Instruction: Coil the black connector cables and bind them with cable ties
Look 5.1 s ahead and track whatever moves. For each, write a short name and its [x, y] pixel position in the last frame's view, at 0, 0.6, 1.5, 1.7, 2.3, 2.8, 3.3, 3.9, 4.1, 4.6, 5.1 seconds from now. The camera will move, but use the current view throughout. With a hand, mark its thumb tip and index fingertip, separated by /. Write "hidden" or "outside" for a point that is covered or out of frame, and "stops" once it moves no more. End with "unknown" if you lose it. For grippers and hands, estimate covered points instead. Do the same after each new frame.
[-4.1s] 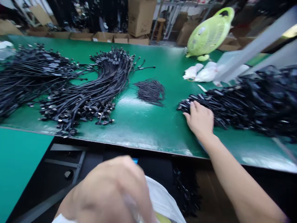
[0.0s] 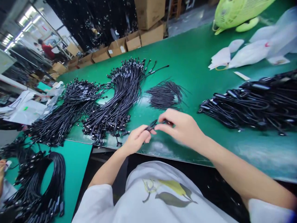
black connector cable: [152, 126] [154, 128] [163, 141] [161, 143] [157, 146] [157, 140] [157, 136] [146, 128] [153, 127] [156, 130] [158, 139]
thin black cable tie: hidden hidden hidden hidden hidden hidden hidden [180, 103] [160, 126] [153, 132] hidden
left hand: [149, 130]/[154, 134] [149, 128]/[151, 133] [167, 139]/[171, 143] [167, 144]/[168, 150] [161, 145]/[157, 150] [157, 142]/[156, 146] [157, 136]/[155, 141] [148, 129]/[149, 134] [153, 130]/[156, 129] [154, 134]/[158, 130] [157, 141]/[157, 130]
right hand: [155, 124]/[159, 121] [162, 115]/[158, 122] [161, 115]/[160, 119] [161, 125]/[161, 128] [161, 143]/[162, 143] [159, 143]/[163, 143] [158, 133]/[161, 135] [179, 104]/[178, 104] [160, 128]/[160, 125] [156, 139]/[154, 137] [159, 141]/[161, 143]

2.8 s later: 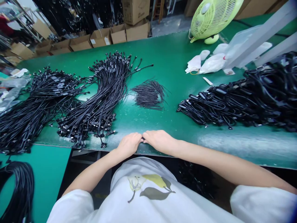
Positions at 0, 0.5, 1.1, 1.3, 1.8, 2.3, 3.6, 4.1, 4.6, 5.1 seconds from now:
black connector cable: [142, 138] [142, 134] [132, 127] [139, 126] [142, 128] [143, 137] [138, 131] [133, 129] [151, 137] [148, 132]
thin black cable tie: hidden hidden [162, 102] [145, 124] [138, 131] hidden hidden hidden hidden hidden
left hand: [143, 140]/[141, 144] [142, 134]/[141, 139] [134, 128]/[135, 133] [139, 129]/[141, 128] [139, 133]/[143, 128] [142, 139]/[142, 128] [139, 146]/[136, 141] [135, 131]/[137, 125] [157, 134]/[153, 141] [154, 129]/[153, 132]
right hand: [144, 141]/[147, 140] [143, 131]/[145, 133] [161, 103]/[161, 103] [145, 126]/[145, 123] [141, 137]/[139, 135] [144, 139]/[146, 141] [139, 134]/[144, 139] [135, 139]/[141, 147] [151, 131]/[150, 129] [151, 136]/[153, 119]

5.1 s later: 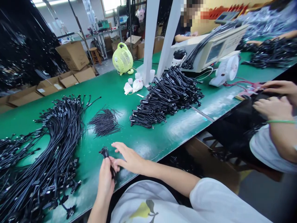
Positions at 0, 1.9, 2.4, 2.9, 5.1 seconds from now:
pile of bundled black cables: [168, 96] [161, 92] [161, 93] [156, 96] [156, 96]
left hand: [111, 157]/[115, 160] [149, 108]/[133, 106] [138, 111]/[130, 108] [64, 165]/[68, 155] unknown

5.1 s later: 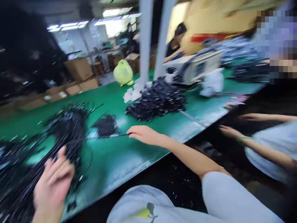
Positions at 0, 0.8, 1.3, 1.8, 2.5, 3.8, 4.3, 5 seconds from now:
black connector cable: [100, 138] [91, 148] [103, 157] [102, 152] [116, 167] [100, 154] [110, 153] [112, 161]
right hand: [130, 137]/[127, 137] [125, 135]/[125, 136] [105, 160]/[109, 162] [108, 140]/[112, 148] [105, 148]/[106, 148] [105, 163]/[105, 160] [107, 155]/[107, 142] [114, 158]/[110, 154]

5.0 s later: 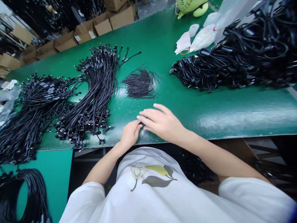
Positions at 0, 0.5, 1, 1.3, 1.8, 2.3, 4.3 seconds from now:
black connector cable: [141, 125] [143, 130] [135, 116] [138, 116] [139, 117] [135, 116] [142, 129]
thin black cable tie: hidden hidden hidden [159, 95] [139, 120] [137, 121] hidden
left hand: [144, 125]/[144, 128] [142, 132]/[141, 135] [134, 118]/[136, 123] [138, 118]/[140, 122] [139, 118]/[142, 114] [135, 117]/[140, 118] [135, 116]/[148, 125]
right hand: [145, 123]/[140, 118] [144, 133]/[146, 132] [158, 92]/[159, 93] [160, 95]/[161, 94] [145, 121]/[145, 121] [141, 124]/[138, 123] [139, 130]/[142, 131]

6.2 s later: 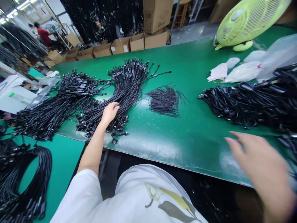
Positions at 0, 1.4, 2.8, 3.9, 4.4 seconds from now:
black connector cable: hidden [70, 100] [144, 133] [152, 135] [152, 136]

